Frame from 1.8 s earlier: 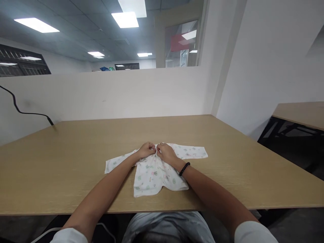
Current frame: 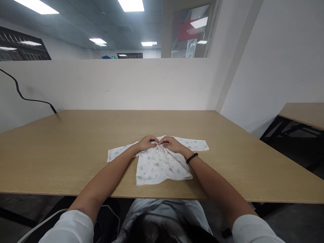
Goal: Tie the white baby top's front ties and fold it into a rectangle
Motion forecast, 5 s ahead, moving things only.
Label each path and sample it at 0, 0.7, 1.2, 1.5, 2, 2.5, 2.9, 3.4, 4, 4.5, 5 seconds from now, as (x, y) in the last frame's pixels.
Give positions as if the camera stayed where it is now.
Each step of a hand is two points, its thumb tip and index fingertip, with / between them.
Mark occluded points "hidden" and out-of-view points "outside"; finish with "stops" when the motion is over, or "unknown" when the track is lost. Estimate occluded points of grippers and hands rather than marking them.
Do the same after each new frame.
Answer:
left hand: (157, 146)/(159, 145) (157, 145)/(159, 145) (162, 153)/(161, 152) (161, 153)/(161, 152) (160, 152)/(159, 152) (160, 152)/(156, 152) (161, 154)/(156, 151) (160, 161)/(161, 159) stops
right hand: (164, 146)/(158, 146) (163, 150)/(167, 151) (166, 149)/(167, 150) (166, 152)/(165, 151) (165, 151)/(164, 151) (164, 151)/(163, 152) (164, 151)/(167, 149) (163, 162)/(170, 158) (168, 159)/(169, 160) (168, 161)/(166, 161) (166, 162)/(165, 161)

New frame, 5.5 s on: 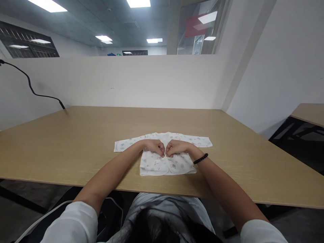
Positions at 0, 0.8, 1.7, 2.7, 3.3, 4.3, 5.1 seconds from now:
white patterned baby top: (166, 153) (166, 154) (165, 148) (167, 142) (164, 149) (163, 154) (160, 152)
left hand: (164, 159)/(162, 157) (163, 143)/(161, 135) (149, 132)/(148, 132) (163, 143)/(163, 134) (165, 147)/(164, 139) (161, 150)/(164, 142) (132, 142)/(131, 139)
right hand: (170, 157)/(169, 158) (171, 141)/(173, 134) (183, 132)/(182, 131) (180, 132)/(178, 125) unknown

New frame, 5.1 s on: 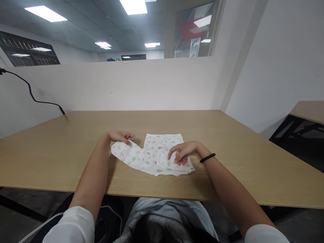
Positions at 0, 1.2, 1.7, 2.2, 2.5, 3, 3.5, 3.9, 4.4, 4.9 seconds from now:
white patterned baby top: (159, 155) (162, 153) (165, 162) (164, 161) (164, 162) (164, 161) (165, 164) (165, 164) (165, 163) (166, 173)
left hand: (131, 146)/(131, 142) (148, 187)/(151, 159) (146, 185)/(149, 174) (142, 179)/(140, 167) (140, 179)/(143, 173) (148, 198)/(153, 174) (152, 179)/(151, 159) (149, 180)/(149, 159) (145, 194)/(149, 165) (139, 198)/(148, 182)
right hand: (175, 164)/(169, 161) (171, 174)/(164, 155) (184, 189)/(179, 168) (172, 175)/(167, 172) (176, 167)/(171, 170) (173, 184)/(171, 168) (184, 177)/(184, 159) (190, 172)/(186, 157) (197, 188)/(190, 166) (198, 203)/(193, 189)

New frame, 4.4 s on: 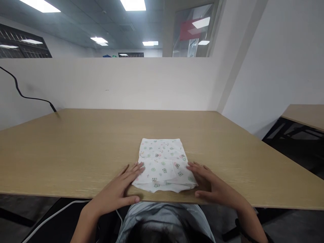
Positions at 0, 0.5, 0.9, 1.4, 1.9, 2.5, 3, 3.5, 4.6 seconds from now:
white patterned baby top: (163, 165) (163, 176) (163, 181) (162, 161) (161, 161) stops
left hand: (141, 199)/(145, 167) (135, 202)/(144, 185) (135, 187)/(141, 188) (142, 152)/(137, 147) (137, 159)/(134, 146) (134, 157)/(129, 154) (134, 161)/(132, 170) (135, 162)/(132, 161) (169, 184)/(163, 156)
right hand: (195, 191)/(188, 168) (196, 206)/(190, 192) (199, 189)/(194, 188) (183, 152)/(190, 157) (183, 153)/(183, 154) (181, 151)/(182, 153) (181, 155)/(180, 149) (175, 163)/(174, 152) (181, 155)/(178, 143)

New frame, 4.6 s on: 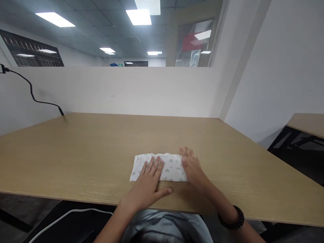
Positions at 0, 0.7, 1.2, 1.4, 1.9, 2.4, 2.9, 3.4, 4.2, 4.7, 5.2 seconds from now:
white patterned baby top: (160, 167) (162, 168) (162, 167) (162, 167) (162, 167) (162, 167) (162, 167) (162, 167) (171, 170) (171, 201) (166, 228)
left hand: (170, 191)/(164, 162) (162, 195)/(156, 164) (141, 182)/(133, 164) (129, 173)/(124, 164) (135, 173)/(136, 172) (142, 172)/(142, 167) (148, 181)/(151, 173) (148, 181)/(151, 173) (147, 181)/(151, 173) (151, 197)/(145, 203) outside/(173, 218)
right hand: (182, 161)/(180, 150) (162, 179)/(160, 164) (180, 175)/(179, 164) (195, 169)/(195, 162) (189, 173)/(192, 180) (195, 172)/(197, 172) (180, 183)/(178, 169) (181, 183)/(178, 170) (181, 188)/(177, 170) (185, 199)/(179, 194) (170, 241)/(167, 242)

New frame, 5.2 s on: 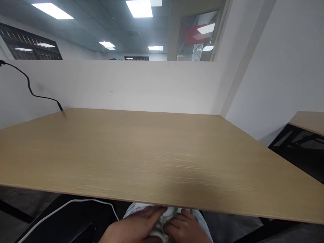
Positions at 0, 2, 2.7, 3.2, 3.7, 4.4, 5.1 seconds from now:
white patterned baby top: (163, 223) (170, 228) (167, 226) (165, 226) stops
left hand: outside/(171, 212) outside outside/(163, 238) outside (157, 239)/(167, 235) (158, 240)/(164, 239) (158, 240)/(157, 241)

